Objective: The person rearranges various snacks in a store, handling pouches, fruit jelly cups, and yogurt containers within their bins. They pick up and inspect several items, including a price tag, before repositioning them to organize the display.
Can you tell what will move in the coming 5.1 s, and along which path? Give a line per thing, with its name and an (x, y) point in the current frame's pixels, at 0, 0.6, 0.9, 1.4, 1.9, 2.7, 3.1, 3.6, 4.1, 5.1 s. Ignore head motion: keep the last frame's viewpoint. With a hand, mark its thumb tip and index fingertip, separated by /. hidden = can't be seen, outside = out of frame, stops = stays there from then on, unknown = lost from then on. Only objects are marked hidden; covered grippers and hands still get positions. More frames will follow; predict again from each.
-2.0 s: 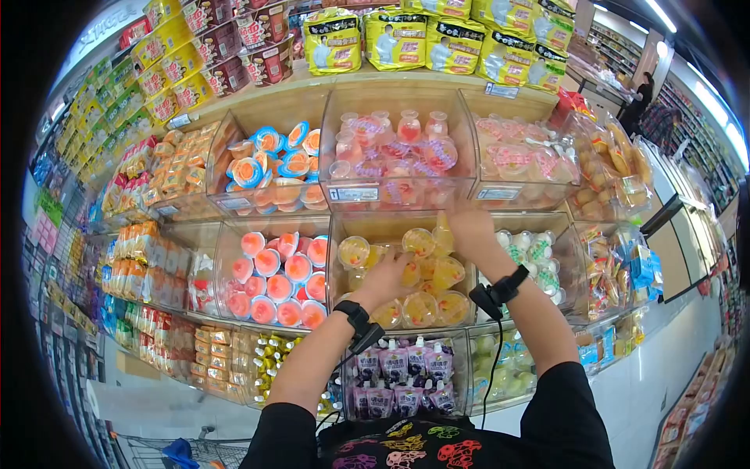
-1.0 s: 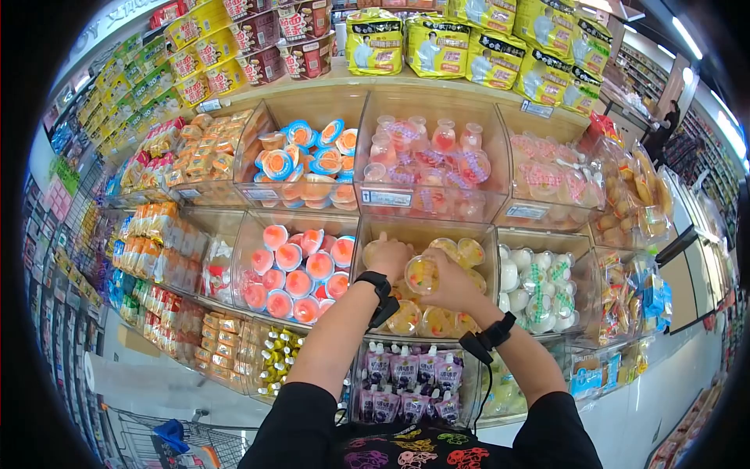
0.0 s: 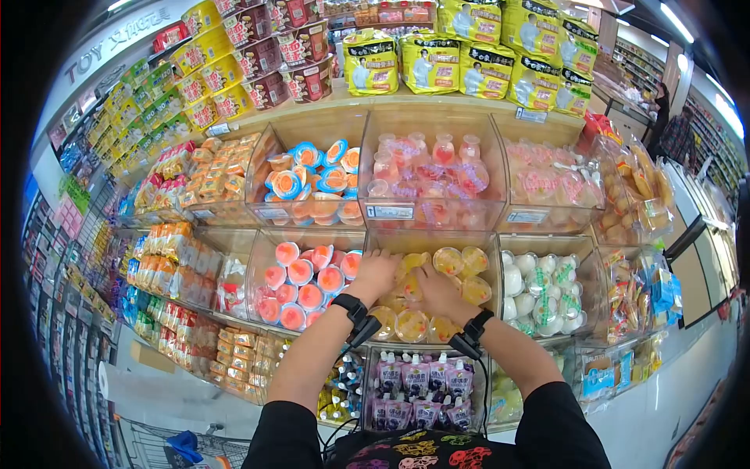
left hand: (393, 275)/(398, 257) (387, 278)/(399, 257) (392, 290)/(410, 267) (405, 293)/(421, 283) (398, 304)/(415, 293) (413, 278)/(407, 247) (420, 274)/(412, 242) (422, 274)/(406, 243) (424, 277)/(421, 250) (449, 327)/(459, 297)
right hand: (411, 307)/(417, 275) (420, 261)/(416, 247) (426, 268)/(404, 258) (420, 273)/(406, 248) (403, 276)/(400, 251) (415, 266)/(413, 250) (439, 276)/(439, 247) (432, 276)/(431, 246) (432, 274)/(439, 245) (460, 270)/(470, 247)

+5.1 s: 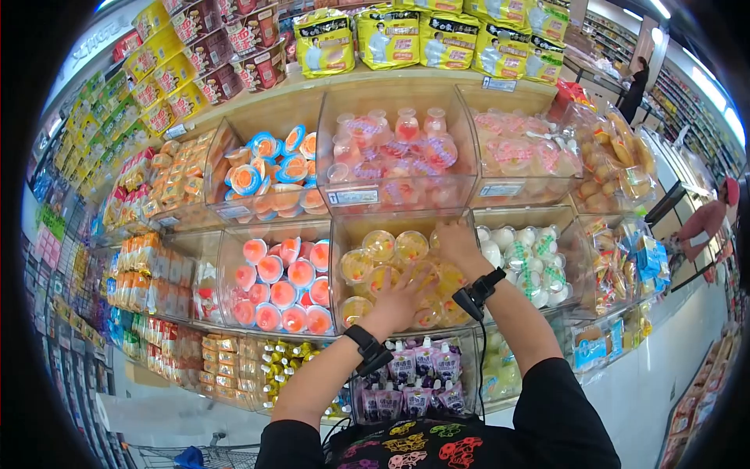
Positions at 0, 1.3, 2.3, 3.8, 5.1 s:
left hand: (429, 312)/(436, 279) (434, 432)/(431, 419) (486, 404)/(482, 399) (481, 400)/(478, 398) (501, 393)/(491, 376)
right hand: (435, 251)/(443, 225) (479, 425)/(486, 409) (512, 373)/(517, 347) (505, 376)/(500, 372) (510, 393)/(507, 382)

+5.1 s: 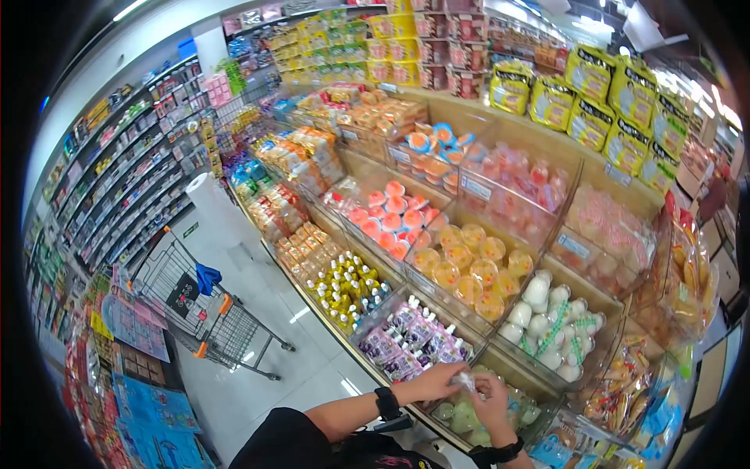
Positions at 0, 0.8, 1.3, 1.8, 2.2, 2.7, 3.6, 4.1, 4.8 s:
left hand: (463, 382)/(468, 362) (378, 324)/(375, 315) (295, 232)/(296, 230) (300, 214)/(300, 209) (346, 188)/(350, 173) (455, 388)/(463, 383) (455, 419)/(474, 406) (484, 400)/(485, 394) (458, 418)/(459, 409)
right hand: (468, 390)/(474, 376) (470, 419)/(478, 408) (453, 416)/(464, 404) (459, 419)/(469, 420) (439, 424)/(444, 423) (482, 403)/(502, 396) (494, 434)/(514, 419) (485, 423)/(503, 403) (486, 432)/(507, 414)

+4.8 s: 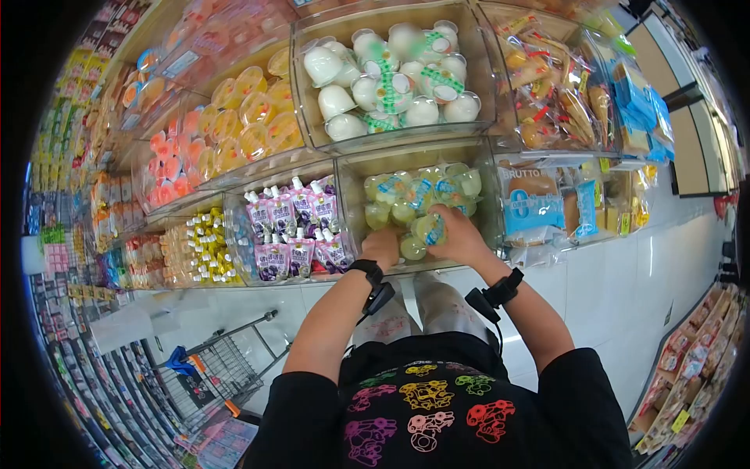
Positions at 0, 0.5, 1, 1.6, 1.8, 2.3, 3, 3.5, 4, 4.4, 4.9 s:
pale green jelly cup with blue label: hidden (300, 235) (281, 250) (301, 248) (293, 259) (270, 273) (297, 341) (328, 382) (335, 364) (337, 347) (323, 350)
pale green jelly cup with blue label: (429, 229) (384, 239) (395, 241) (380, 253) hidden hidden hidden hidden hidden hidden hidden
white and blue price tag: hidden hidden hidden hidden hidden hidden hidden hidden hidden (381, 253) (389, 271)
left hand: (399, 250)/(394, 240) (281, 253)/(279, 244) (274, 273)/(274, 253) (286, 269)/(285, 258) (281, 280)/(278, 273) (260, 288)/(255, 282) (295, 355)/(291, 353) (330, 393)/(325, 393) (332, 376)/(328, 377) (332, 359)/(327, 359) (317, 358)/(314, 359)
right hand: (432, 250)/(434, 211) (388, 256)/(385, 223) (404, 248)/(404, 212) (379, 270)/(384, 241) (374, 261)/(381, 247) (350, 246)/(357, 241) (348, 264)/(347, 257) (371, 257)/(356, 253) (376, 255)/(365, 237) (390, 265)/(388, 261) (380, 268)/(391, 266)

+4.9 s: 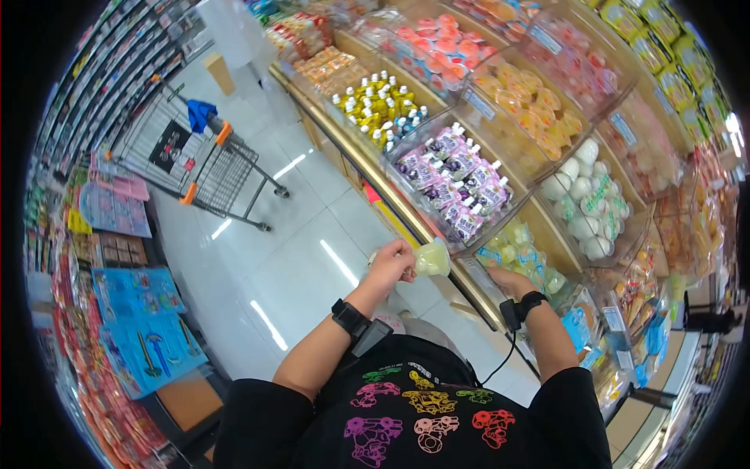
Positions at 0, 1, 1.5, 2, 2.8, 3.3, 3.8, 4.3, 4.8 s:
pale green jelly cup with blue label: (431, 259) (427, 285) (362, 310) (234, 252) (233, 259) (243, 265) (246, 269) (250, 267) (250, 276)
white and blue price tag: (478, 272) (513, 280) (440, 254) (423, 204) (414, 195) (419, 203) stops
left hand: (413, 258)/(409, 257) (408, 282)/(419, 270) (345, 298)/(360, 291) (222, 245)/(231, 237) (221, 256)/(228, 247) (231, 260)/(239, 252) (234, 264)/(241, 257) (236, 262)/(245, 253) (236, 270)/(244, 262)
right hand: (482, 263)/(477, 272) (521, 287)/(519, 273) (452, 259)/(447, 244) (432, 208)/(433, 197) (423, 199)/(426, 195) (420, 214)/(425, 207) (422, 213)/(426, 210) (433, 211)/(436, 204) (428, 213)/(431, 207)

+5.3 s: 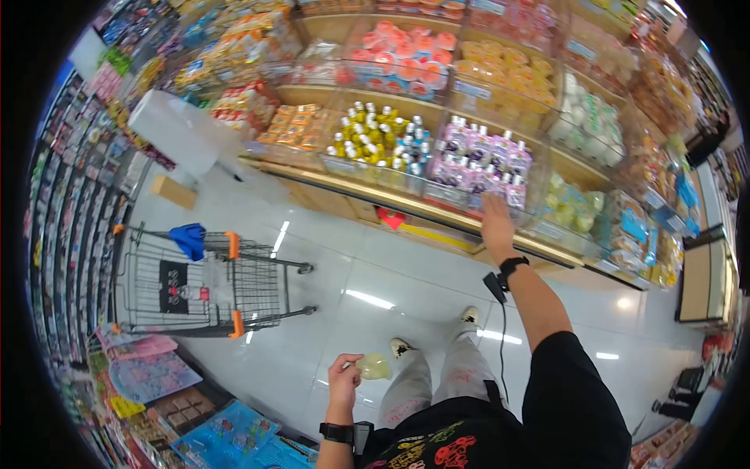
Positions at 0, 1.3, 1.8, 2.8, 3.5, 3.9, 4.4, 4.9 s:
pale green jelly cup with blue label: (374, 366) (589, 259) (551, 209) (555, 220) (566, 198) (554, 218) (554, 218) hidden
pale green jelly cup with blue label: hidden hidden hidden (570, 211) (590, 203) (593, 220) (593, 227) (595, 230)
left hand: (357, 369)/(358, 358) (566, 242)/(568, 236) (558, 185)/(562, 180) (561, 216)/(567, 195) (569, 197)/(577, 178) (555, 216)/(560, 196) (542, 224)/(544, 211) (561, 224)/(561, 204)
right hand: (489, 215)/(482, 196) (601, 267)/(607, 246) (560, 212)/(562, 188) (566, 230)/(563, 216) (594, 213)/(589, 201) (593, 205)/(583, 204) (593, 214)/(583, 210) (595, 220)/(585, 215)

